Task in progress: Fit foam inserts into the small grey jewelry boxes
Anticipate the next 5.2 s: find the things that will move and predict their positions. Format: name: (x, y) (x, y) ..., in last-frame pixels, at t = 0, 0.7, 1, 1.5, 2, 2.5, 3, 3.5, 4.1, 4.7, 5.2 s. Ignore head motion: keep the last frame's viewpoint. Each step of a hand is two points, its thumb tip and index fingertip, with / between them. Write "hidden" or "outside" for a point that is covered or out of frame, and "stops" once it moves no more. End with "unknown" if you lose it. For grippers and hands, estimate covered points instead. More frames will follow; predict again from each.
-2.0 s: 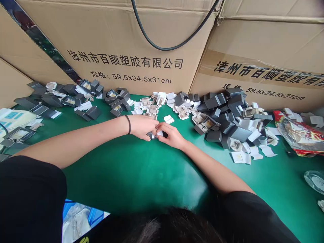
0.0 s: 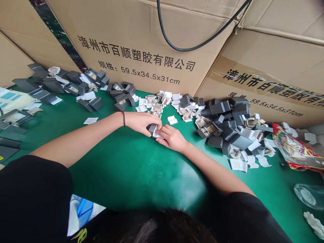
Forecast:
small grey jewelry box: (154, 130) (174, 117) (171, 119) (172, 119) (170, 115) (172, 119) (171, 120) (171, 121) (172, 120) (172, 120) (175, 117)
white folded box liner: (157, 134) (172, 121) (171, 122) (171, 122) (171, 118) (171, 119) (171, 121) (171, 119) (171, 121) (171, 120) (174, 119)
left hand: (150, 135)/(158, 133) (174, 108)/(177, 109) (172, 107)/(175, 108) (171, 107)/(175, 110) (169, 107)/(172, 105) (172, 110)/(174, 105) (172, 109)/(174, 107) (170, 106)/(176, 108) (171, 107)/(178, 107) (171, 105)/(176, 104) (170, 105)/(178, 106)
right hand: (157, 141)/(155, 134) (166, 123)/(169, 122) (164, 123)/(167, 122) (164, 124)/(167, 125) (172, 121)/(175, 119) (171, 121)/(171, 120) (169, 122)/(170, 122) (170, 120)/(168, 120) (171, 119)/(170, 120) (175, 116)/(174, 118) (177, 117)/(179, 118)

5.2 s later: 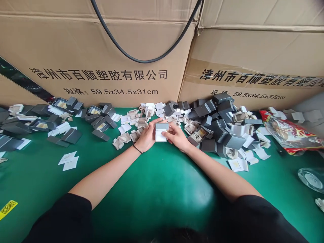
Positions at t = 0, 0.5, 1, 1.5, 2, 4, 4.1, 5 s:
small grey jewelry box: (161, 132) (162, 131) (165, 130) (165, 131) (165, 130) hidden (243, 115) (227, 104)
small grey jewelry box: (103, 128) (103, 128) (103, 128) (103, 128) (103, 128) (103, 128) (103, 128) (100, 135)
left hand: (152, 122)/(162, 119) (164, 131)/(165, 127) (164, 131)/(166, 127) (163, 131)/(162, 129) (160, 127)/(164, 122) (235, 112)/(243, 97) (230, 117)/(240, 100) (108, 140)/(107, 136)

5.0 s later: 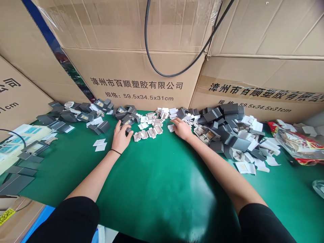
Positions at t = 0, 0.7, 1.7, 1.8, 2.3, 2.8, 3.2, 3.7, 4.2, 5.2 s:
small grey jewelry box: (126, 127) (180, 125) (178, 130) (177, 130) (175, 129) (175, 129) (175, 129) (175, 130) (173, 128) (177, 130)
flat white foam insert: (171, 128) (195, 115) (176, 132) (175, 132) (176, 128) (174, 129) (174, 129) (175, 129) (173, 126) (175, 131)
left hand: (132, 130)/(131, 127) (177, 130)/(177, 120) (176, 132)/(178, 121) (175, 133)/(176, 121) (174, 127)/(174, 121) (174, 127)/(174, 122) (175, 128)/(174, 122) (174, 127)/(175, 121) (173, 125)/(173, 119) (175, 126)/(176, 120)
right hand: (174, 125)/(171, 122) (193, 115)/(192, 117) (181, 132)/(175, 131) (180, 131)/(175, 130) (180, 129)/(178, 129) (177, 130)/(175, 128) (177, 130)/(175, 127) (176, 131)/(175, 126) (177, 131)/(175, 133) (178, 130)/(178, 128)

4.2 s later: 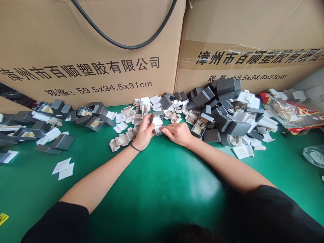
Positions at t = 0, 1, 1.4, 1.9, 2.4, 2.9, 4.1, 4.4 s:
small grey jewelry box: (157, 124) (163, 126) (157, 132) (112, 140) (98, 133) (107, 138) (132, 155) (147, 135)
flat white foam insert: (157, 123) (162, 128) (157, 135) (112, 140) (99, 133) (108, 136) (131, 155) (146, 136)
white folded box liner: hidden hidden hidden hidden hidden hidden (157, 129) (168, 124)
left hand: (156, 123)/(155, 114) (159, 124)/(159, 114) (153, 133)/(153, 122) (88, 141)/(104, 133) (91, 135)/(103, 130) (97, 136)/(115, 133) (123, 150)/(138, 147) (139, 134)/(151, 134)
right hand: (163, 130)/(161, 130) (165, 125)/(164, 122) (157, 133)/(158, 127) (113, 135)/(114, 133) (141, 143)/(144, 144) (126, 117)/(130, 124) (154, 129)/(155, 125) (169, 125)/(167, 120)

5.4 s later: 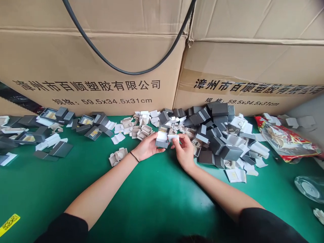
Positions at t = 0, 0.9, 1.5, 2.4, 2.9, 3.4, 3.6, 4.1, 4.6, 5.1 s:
small grey jewelry box: (163, 137) (167, 144) (168, 144) (170, 146) (164, 138) (164, 138) (164, 137) (142, 133) (136, 144) (126, 135)
white folded box liner: (173, 138) (167, 140) (167, 141) (169, 143) (164, 136) (163, 137) (163, 139) (143, 131) (138, 141) (128, 132)
left hand: (159, 134)/(166, 135) (162, 137)/(166, 139) (163, 139)/(165, 138) (165, 142)/(169, 138) (159, 135)/(163, 129) (160, 135)/(163, 130) (160, 136)/(163, 131) (135, 130)/(147, 127) (132, 136)/(143, 139) (121, 131)/(133, 133)
right hand: (175, 138)/(176, 139) (174, 138)/(171, 137) (175, 138)/(171, 138) (175, 138)/(175, 135) (169, 145)/(166, 140) (163, 149)/(163, 141) (163, 150)/(163, 142) (166, 151)/(162, 144) (162, 150)/(160, 146) (144, 133)/(145, 132)

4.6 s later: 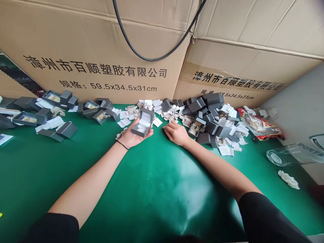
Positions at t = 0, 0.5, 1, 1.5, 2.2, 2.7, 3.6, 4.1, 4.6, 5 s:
small grey jewelry box: (143, 123) (132, 116) (153, 127) (152, 130) (151, 135) (156, 133) stops
white folded box liner: (144, 122) (134, 114) (153, 124) (152, 128) (151, 134) (153, 133) (153, 133) (153, 133) hidden hidden
white folded box liner: hidden (149, 117) (175, 121) (175, 122) (171, 139) (173, 151) (164, 143) stops
left hand: (139, 117)/(150, 120) (128, 112)/(140, 114) (150, 123)/(157, 123) (152, 128)/(151, 122) (154, 139)/(145, 119) (173, 163)/(178, 146) (164, 148)/(168, 137) (164, 152)/(164, 135) (165, 150)/(159, 135) (162, 149)/(160, 133)
right hand: (165, 131)/(162, 130) (149, 116)/(149, 116) (175, 124)/(174, 120) (173, 126)/(173, 118) (173, 143)/(167, 136) (173, 153)/(166, 147) (167, 151)/(162, 139) (168, 148)/(165, 137) stops

